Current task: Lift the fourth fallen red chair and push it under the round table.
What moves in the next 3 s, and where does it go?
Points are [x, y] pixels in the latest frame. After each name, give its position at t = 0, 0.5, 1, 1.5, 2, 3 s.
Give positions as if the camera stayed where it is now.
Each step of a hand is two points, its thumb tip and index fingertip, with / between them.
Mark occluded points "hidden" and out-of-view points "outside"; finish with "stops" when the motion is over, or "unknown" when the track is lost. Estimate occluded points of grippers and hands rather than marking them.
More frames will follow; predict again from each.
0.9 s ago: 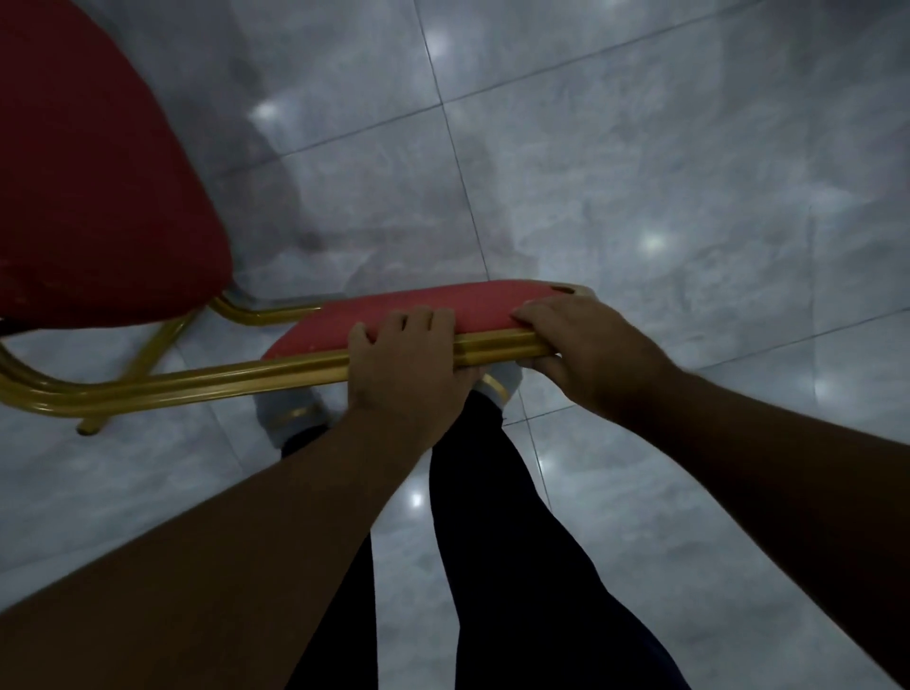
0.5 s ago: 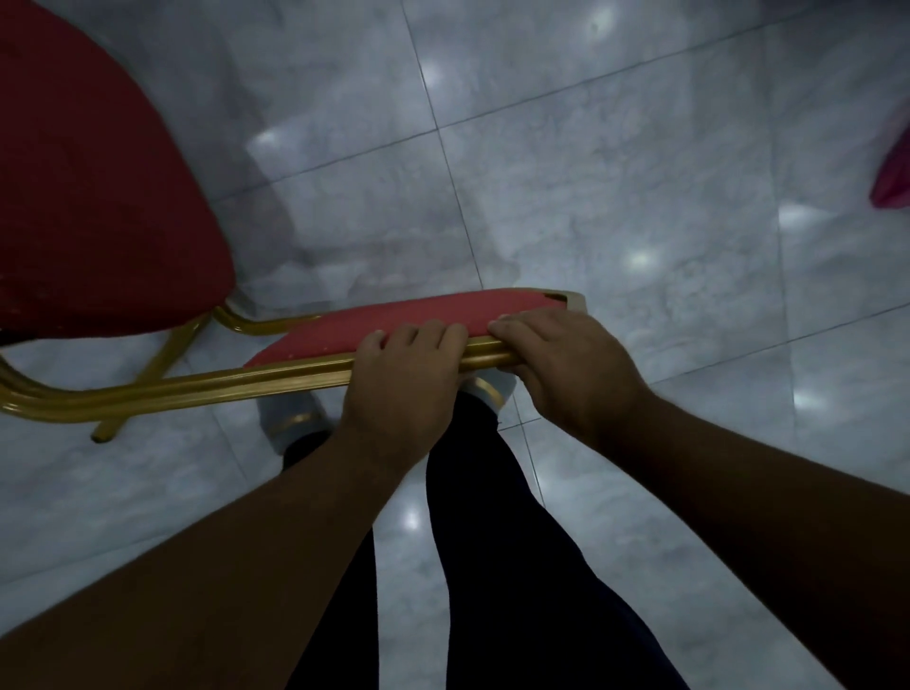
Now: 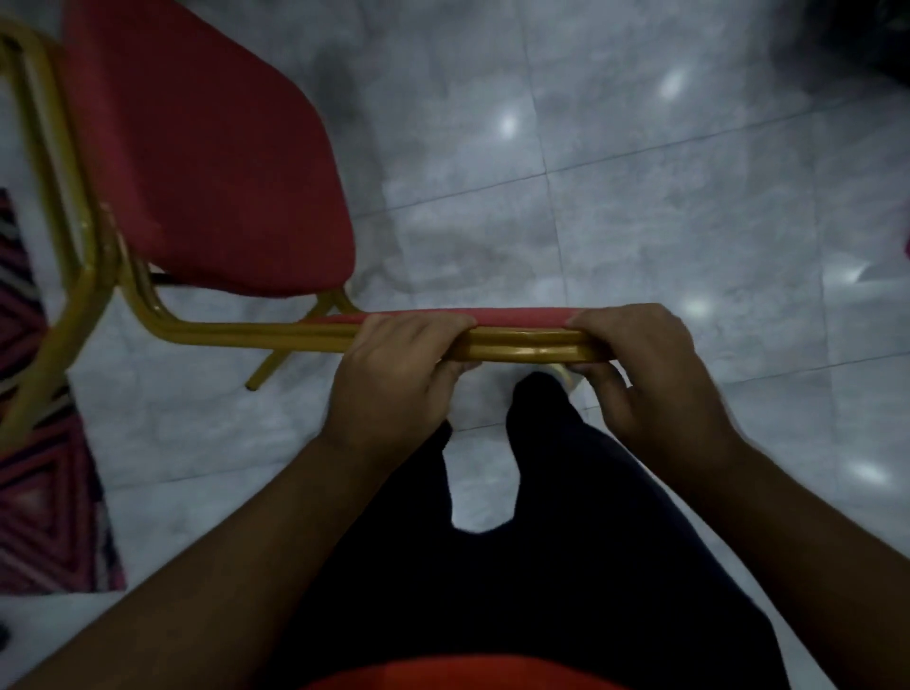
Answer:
red padded chair with gold frame: [263, 285] outside outside outside outside outside
left hand: [466, 350]/[461, 323] [111, 556]/[90, 505] outside outside outside outside
right hand: [580, 359]/[571, 324] [55, 634]/[60, 558] outside outside outside outside

